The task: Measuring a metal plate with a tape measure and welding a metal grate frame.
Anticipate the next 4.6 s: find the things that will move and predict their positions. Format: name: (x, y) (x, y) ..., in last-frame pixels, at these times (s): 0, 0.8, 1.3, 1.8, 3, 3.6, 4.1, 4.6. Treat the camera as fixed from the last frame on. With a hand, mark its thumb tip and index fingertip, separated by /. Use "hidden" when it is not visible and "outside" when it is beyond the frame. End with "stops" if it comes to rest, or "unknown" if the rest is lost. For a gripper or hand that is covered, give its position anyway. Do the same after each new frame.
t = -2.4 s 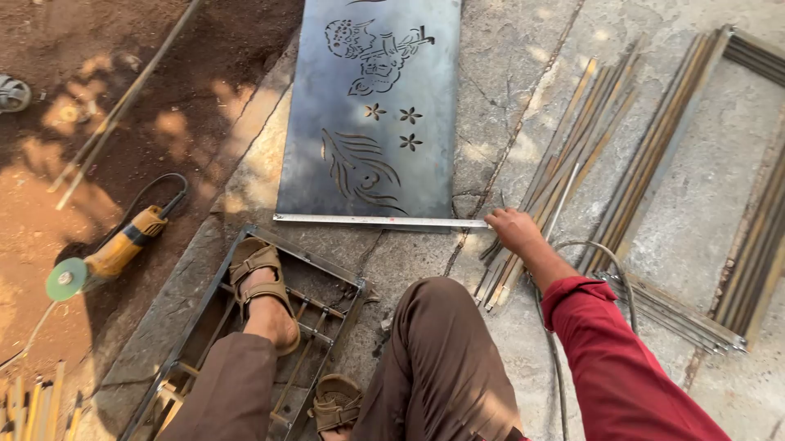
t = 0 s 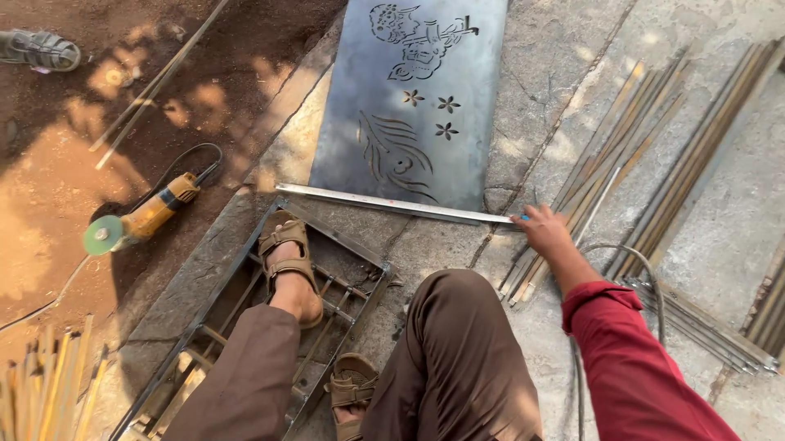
steel tape measure: (522, 220) (536, 211) (509, 137) (405, 255) (594, 187) (604, 183) (572, 188) (587, 191)
right hand: (535, 227)/(512, 216) (545, 216)/(525, 206) (502, 148)/(511, 140) (414, 277)/(392, 251) (601, 197)/(579, 185) (619, 189)/(592, 175) (588, 192)/(562, 181) (601, 193)/(577, 181)

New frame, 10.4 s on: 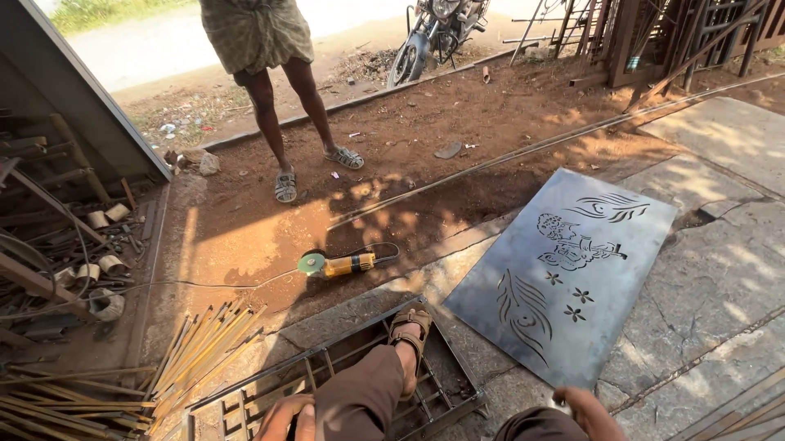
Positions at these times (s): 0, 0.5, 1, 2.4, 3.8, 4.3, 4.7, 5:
black welding electrode holder with rod and cable: hidden hidden hidden outside (654, 432) (410, 345) (385, 420) outside
left hand: (308, 402)/(308, 400) (294, 356)/(242, 334) (244, 377)/(225, 341) unknown

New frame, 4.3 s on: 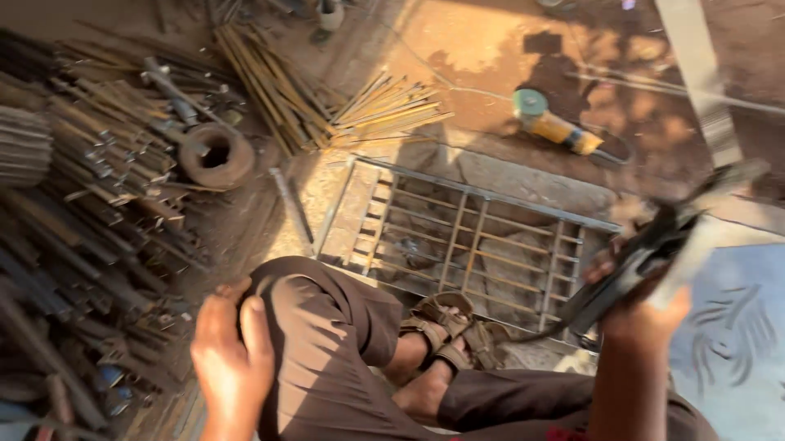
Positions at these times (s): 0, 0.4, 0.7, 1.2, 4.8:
black welding electrode holder with rod and cable: (635, 261) (529, 290) (428, 329) (398, 304) (406, 303)
left hand: (252, 299)/(242, 285) (284, 345)/(257, 312) (275, 353)/(248, 324) (236, 360)/(207, 338) (236, 359)/(206, 335)
right hand: (694, 259)/(650, 241) (512, 317)/(532, 277) (444, 298)/(422, 309) (415, 274)/(389, 293) (415, 269)/(401, 284)

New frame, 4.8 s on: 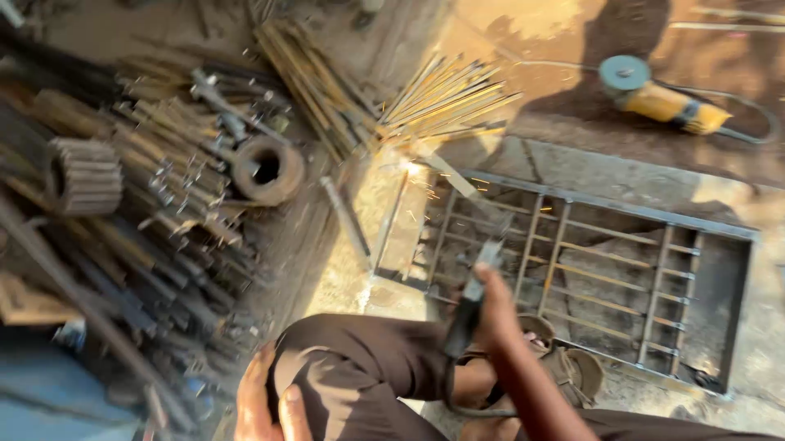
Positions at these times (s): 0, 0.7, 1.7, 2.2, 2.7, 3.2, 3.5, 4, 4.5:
black welding electrode holder with rod and cable: (471, 304) (542, 270) (548, 282) (552, 280) (553, 263) (561, 254) (557, 251) stops
left hand: (290, 381)/(262, 352) (297, 354)/(272, 334) (282, 379)/(260, 356) (284, 372)/(260, 347) (292, 361)/(267, 335) (294, 364)/(270, 335) (292, 368)/(265, 339) stops
right hand: (483, 267)/(466, 280) (515, 261)/(523, 246) (519, 257)/(521, 258) (526, 256)/(524, 268) (533, 257)/(539, 228) (533, 284)/(520, 223) (523, 276)/(516, 217) (524, 279)/(516, 219) (521, 281)/(508, 220)

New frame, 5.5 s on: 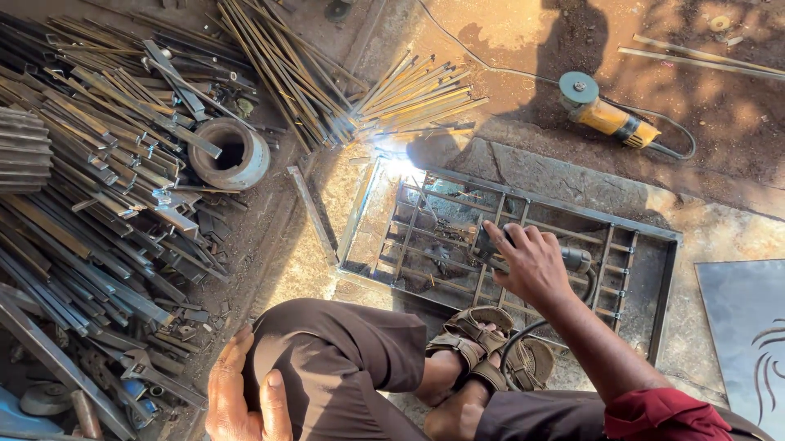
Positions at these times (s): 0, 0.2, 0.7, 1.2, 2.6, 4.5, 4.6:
black welding electrode holder with rod and cable: (527, 252) (527, 252) (527, 248) (535, 272) (535, 295) hidden hidden
left hand: (273, 364)/(243, 337) (273, 362)/(243, 335) (272, 360)/(244, 332) (272, 361)/(246, 332) (285, 350)/(255, 328) unknown
right hand: (496, 276)/(488, 220) (497, 276)/(487, 220) (498, 274)/(488, 217) (520, 309)/(537, 245) (508, 299)/(519, 269) unknown

